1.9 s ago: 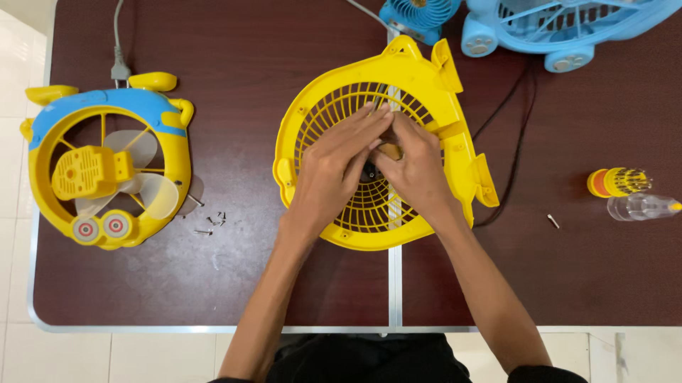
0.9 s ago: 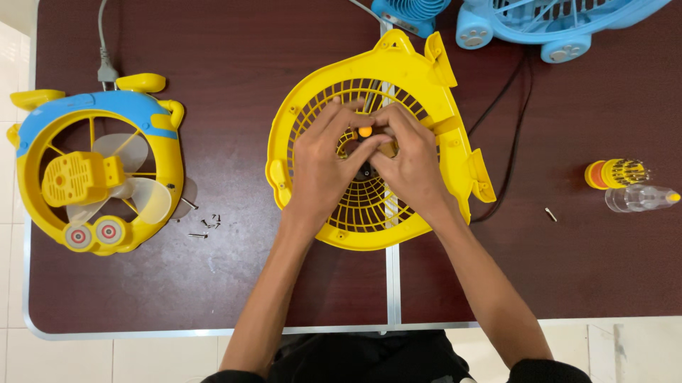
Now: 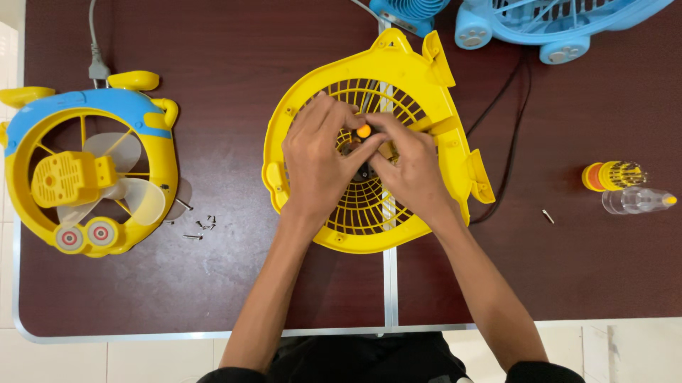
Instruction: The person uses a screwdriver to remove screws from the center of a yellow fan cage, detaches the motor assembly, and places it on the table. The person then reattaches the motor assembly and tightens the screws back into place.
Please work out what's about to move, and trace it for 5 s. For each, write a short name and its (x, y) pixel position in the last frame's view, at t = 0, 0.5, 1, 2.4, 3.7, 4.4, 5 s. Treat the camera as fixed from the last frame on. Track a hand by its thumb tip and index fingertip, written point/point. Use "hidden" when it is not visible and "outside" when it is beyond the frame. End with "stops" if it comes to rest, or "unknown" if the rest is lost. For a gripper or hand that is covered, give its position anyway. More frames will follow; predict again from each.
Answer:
black and orange screwdriver: (362, 133) (369, 127) (362, 135) (364, 134) (371, 135) (373, 135) (377, 133)
left hand: (384, 137)/(355, 125) (366, 139)/(375, 110) (375, 145)/(352, 127) (370, 141)/(357, 127) (380, 143)/(371, 123) (381, 144)/(378, 117) (385, 143)/(379, 119)
right hand: (366, 148)/(367, 117) (366, 139)/(374, 95) (362, 148)/(372, 109) (363, 145)/(373, 101) (370, 148)/(385, 118) (371, 153)/(378, 120) (377, 147)/(387, 115)

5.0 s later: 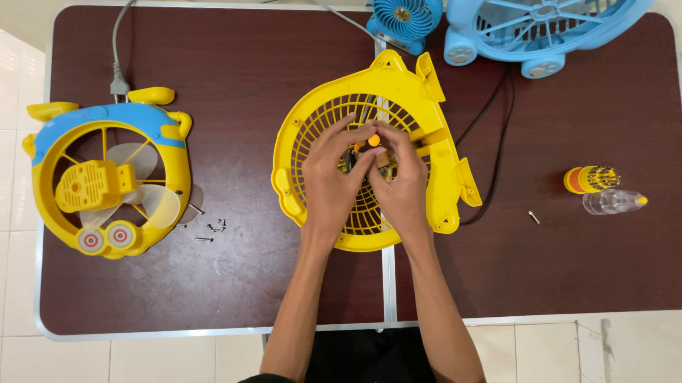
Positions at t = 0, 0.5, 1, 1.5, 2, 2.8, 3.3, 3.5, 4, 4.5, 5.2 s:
black and orange screwdriver: (368, 144) (366, 137) (367, 141) (359, 136) (359, 142) (367, 139) (361, 139) stops
left hand: (375, 152)/(369, 131) (365, 147)/(371, 120) (367, 152)/(376, 122) (367, 152)/(359, 124) (378, 153)/(355, 124) (368, 149)/(364, 125) (369, 148)/(362, 126) (368, 147)/(351, 127) (366, 149)/(355, 113) (362, 145)/(356, 115) (368, 149)/(359, 123)

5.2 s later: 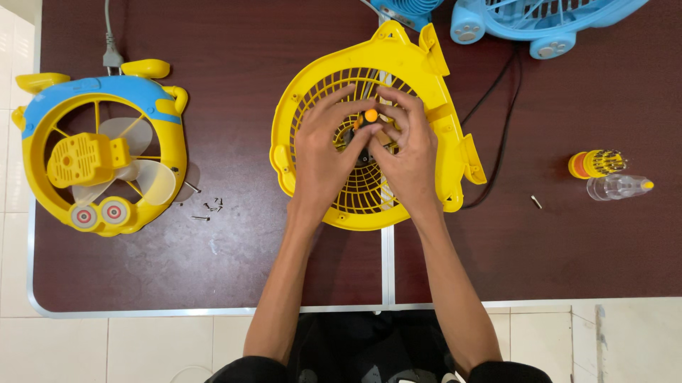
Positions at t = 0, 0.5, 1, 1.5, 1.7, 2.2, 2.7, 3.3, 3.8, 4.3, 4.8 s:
black and orange screwdriver: (367, 118) (364, 118) (366, 117) (389, 110) (391, 111) (385, 112) (338, 122) (192, 209) (188, 209) (186, 199) (288, 150)
long silver screw: hidden hidden hidden hidden hidden hidden (305, 128) (203, 208) (207, 219) (209, 210) (211, 202)
left hand: (375, 129)/(366, 101) (373, 127)/(369, 97) (374, 129)/(360, 106) (352, 134)/(357, 117) (352, 138)/(358, 127) (357, 130)/(352, 126) (295, 133)/(293, 117) (189, 215)/(178, 209) (190, 221)/(183, 218) (186, 213)/(176, 207) (253, 183)/(246, 170)
right hand: (368, 130)/(385, 95) (366, 131)/(380, 97) (359, 132)/(379, 99) (382, 120)/(399, 95) (384, 120)/(402, 95) (378, 122)/(395, 95) (336, 133)/(354, 101) (191, 218)/(186, 190) (187, 218)/(183, 194) (186, 208)/(179, 180) (288, 160)/(304, 130)

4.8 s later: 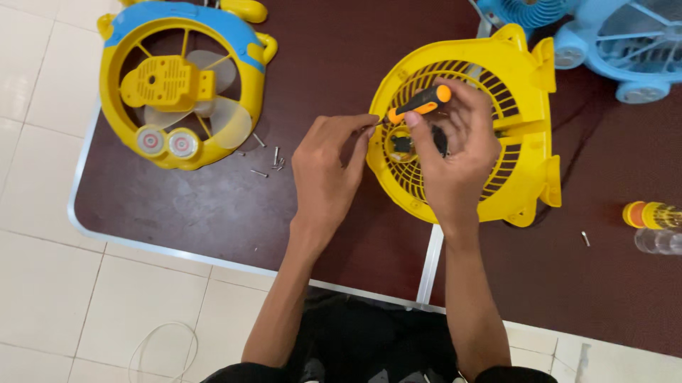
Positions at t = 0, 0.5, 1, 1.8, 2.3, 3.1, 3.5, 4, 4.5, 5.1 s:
black and orange screwdriver: (417, 105) (488, 133) (482, 132) (482, 135) (483, 142) (486, 144) (483, 146) stops
yellow fan cage with motor: (469, 130) (469, 130) (469, 130) (481, 121) (496, 121) (517, 116) (538, 110) stops
left hand: (368, 131)/(370, 115) (467, 136)/(473, 121) (467, 138)/(474, 124) (483, 144)/(485, 121) (486, 149)/(496, 130) (487, 152)/(502, 132) (488, 156)/(503, 133) (490, 157)/(500, 132) stops
right hand: (410, 116)/(440, 89) (478, 139)/(505, 117) (472, 140)/(496, 119) (471, 146)/(493, 124) (471, 152)/(488, 141) (472, 154)/(488, 140) (472, 159)/(487, 141) (476, 158)/(489, 139) (474, 154)/(489, 141) (472, 159)/(487, 137)

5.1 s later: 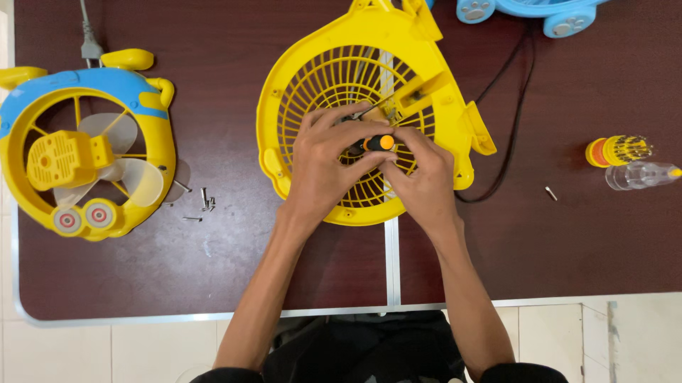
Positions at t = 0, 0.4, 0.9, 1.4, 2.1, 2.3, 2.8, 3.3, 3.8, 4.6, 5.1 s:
black and orange screwdriver: (377, 144) (385, 144) (380, 141) (373, 142) (382, 139) (377, 142) (378, 140) (374, 139) (378, 133) (375, 127) (361, 136)
left hand: (386, 158)/(383, 130) (387, 157)/(397, 127) (388, 154)/(391, 128) (390, 156)/(369, 133) (391, 152)/(394, 130) (394, 153)/(383, 130) (375, 149)/(384, 125) (387, 152)/(369, 129) (375, 145)/(383, 114) (372, 141)/(379, 106) (377, 144)/(355, 126)
right hand: (380, 158)/(386, 132) (380, 156)/(387, 128) (382, 159)/(392, 132) (378, 154)/(389, 131) (379, 157)/(386, 133) (376, 154)/(390, 125) (372, 152)/(382, 131) (373, 152)/(380, 115) (376, 148)/(385, 121) (371, 142)/(394, 117) (361, 148)/(377, 125)

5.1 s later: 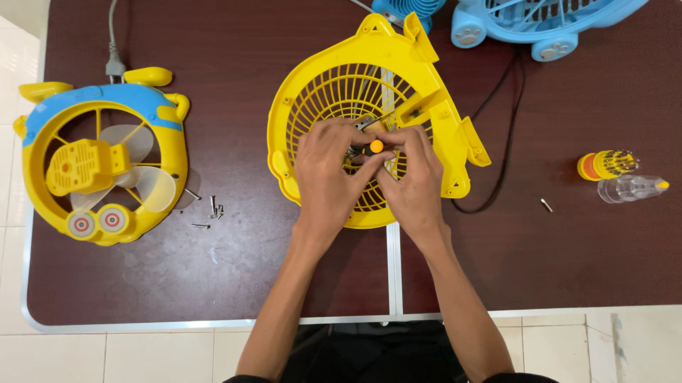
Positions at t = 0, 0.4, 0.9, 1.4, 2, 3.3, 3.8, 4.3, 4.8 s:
left hand: (387, 155)/(367, 139) (385, 154)/(386, 127) (393, 157)/(389, 126) (383, 154)/(376, 131) (394, 151)/(373, 133) (393, 161)/(384, 136) (393, 164)/(381, 139) (391, 163)/(371, 142) (389, 159)/(371, 139)
right hand: (372, 159)/(388, 137) (379, 156)/(400, 135) (382, 158)/(396, 133) (376, 161)/(398, 116) (377, 154)/(395, 115) (377, 162)/(398, 125) (379, 164)/(398, 127) (377, 166)/(394, 125) (375, 166)/(391, 129)

